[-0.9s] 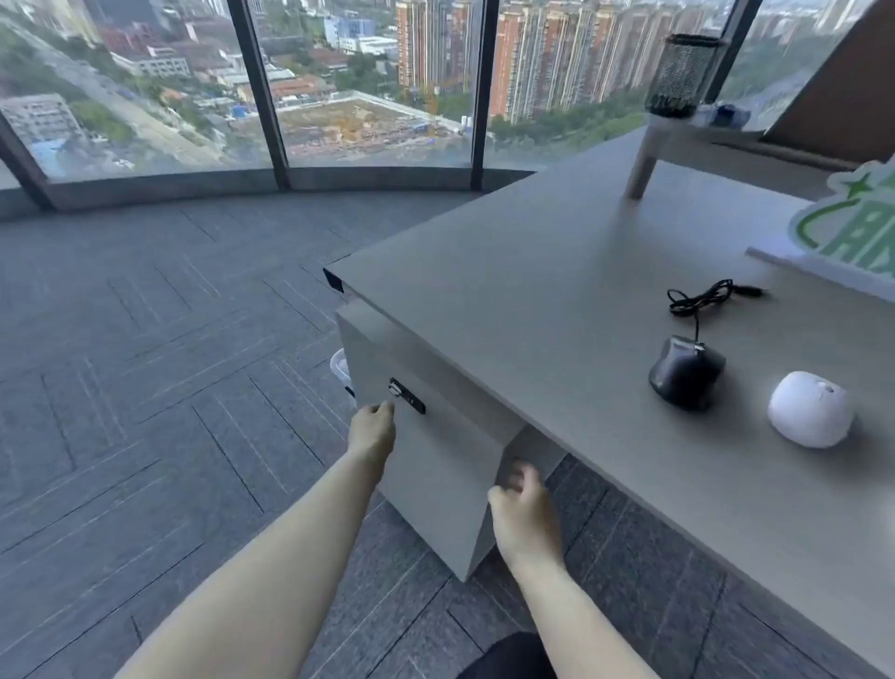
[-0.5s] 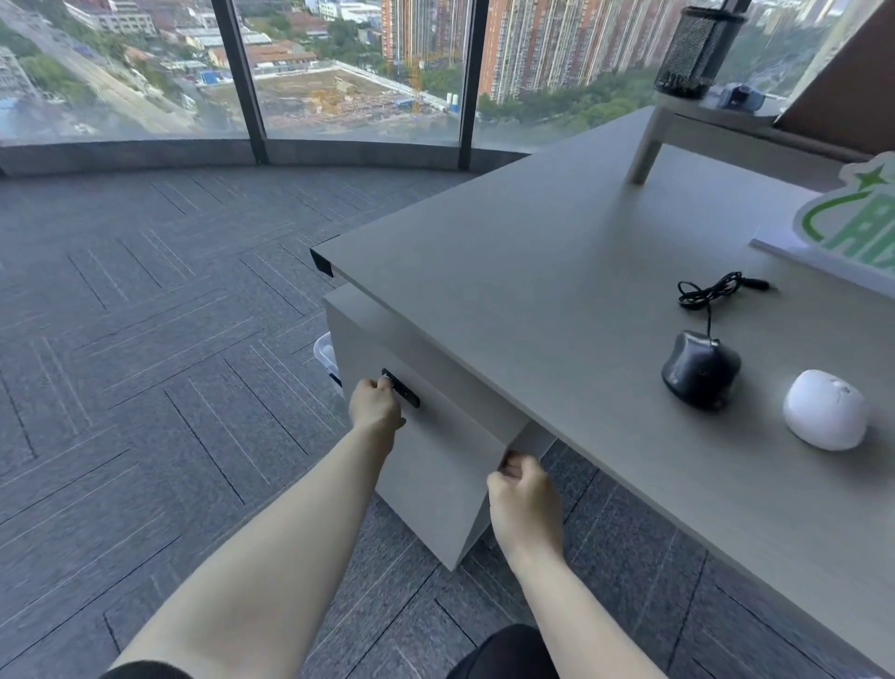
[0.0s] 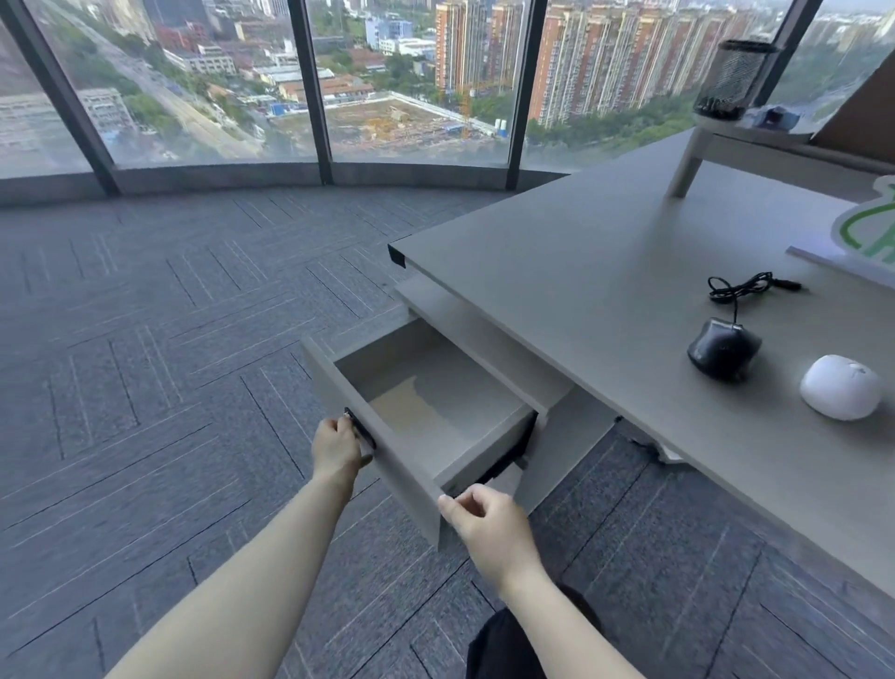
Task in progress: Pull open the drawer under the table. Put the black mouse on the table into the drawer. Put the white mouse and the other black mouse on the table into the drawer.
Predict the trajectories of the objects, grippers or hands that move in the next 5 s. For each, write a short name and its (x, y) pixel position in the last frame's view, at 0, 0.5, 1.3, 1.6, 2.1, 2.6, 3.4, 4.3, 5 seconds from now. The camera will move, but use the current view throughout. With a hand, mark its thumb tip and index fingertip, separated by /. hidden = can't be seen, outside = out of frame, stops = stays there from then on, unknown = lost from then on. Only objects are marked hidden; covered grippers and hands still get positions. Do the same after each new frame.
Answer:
grey desk drawer: (420, 413) (373, 457) (379, 437) stops
black wired mouse: (723, 350) (723, 350) (725, 351) (721, 344) (639, 179) (366, 327) (373, 437) (363, 454) (363, 454)
white wireless mouse: (840, 388) (840, 388) (835, 383) (833, 379) (790, 281) (449, 379) (426, 444) hidden hidden
flat white wireless mouse: hidden hidden outside outside outside hidden hidden outside (618, 317)
left hand: (343, 419)/(353, 426) (232, 489)/(248, 496) (734, 364)/(708, 320) (756, 360)/(732, 316) (683, 204)/(647, 137) (382, 347)/(360, 307) (374, 422)/(363, 407) outside (636, 338)/(611, 281)
right hand: (440, 495)/(454, 528) (303, 617)/(331, 642) (827, 392)/(853, 346) (811, 379)/(814, 369) (777, 298)/(806, 239) (443, 389)/(444, 350) (429, 404)/(429, 395) outside outside

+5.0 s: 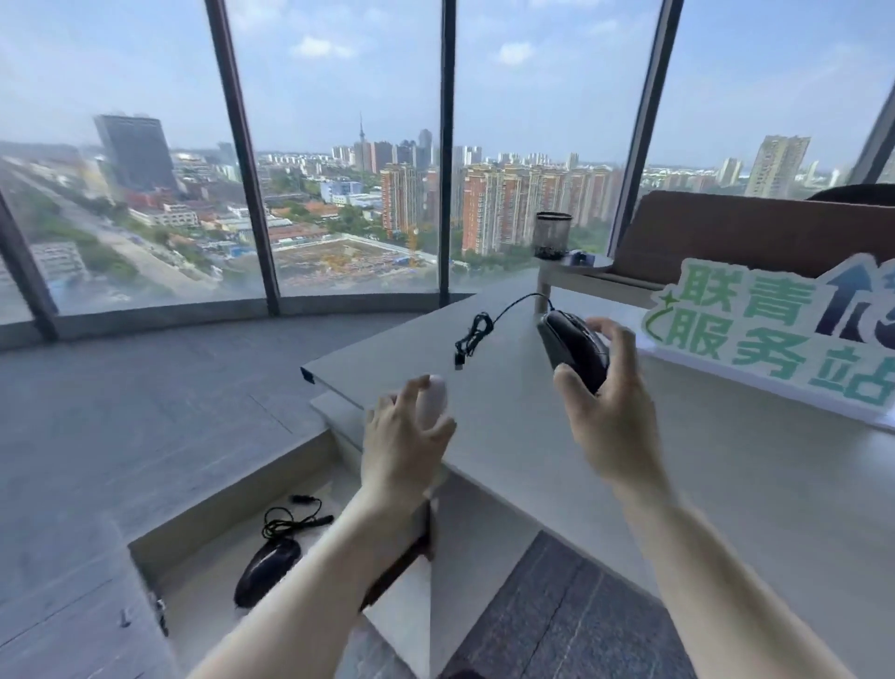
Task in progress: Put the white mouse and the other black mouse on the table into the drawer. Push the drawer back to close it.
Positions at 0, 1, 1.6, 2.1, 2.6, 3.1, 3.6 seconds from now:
grey desk drawer: (273, 553) (273, 553) (263, 561) (257, 574) (306, 525) (352, 484) (370, 466)
flat white wireless mouse: (429, 403) hidden (191, 599) (191, 599) (191, 599) hidden hidden
black wired mouse: (575, 351) (288, 555) (298, 572) (298, 572) (298, 572) hidden hidden
left hand: (447, 417)/(431, 379) (216, 590)/(213, 561) (143, 561)/(149, 537) (132, 674)/(154, 618) (246, 586)/(250, 551) (336, 518)/(335, 492) (378, 492)/(369, 471)
right hand: (561, 365)/(580, 325) (284, 587)/(300, 535) (172, 638)/(206, 612) outside (293, 626)/(319, 619) (387, 542)/(434, 522) (420, 506)/(447, 501)

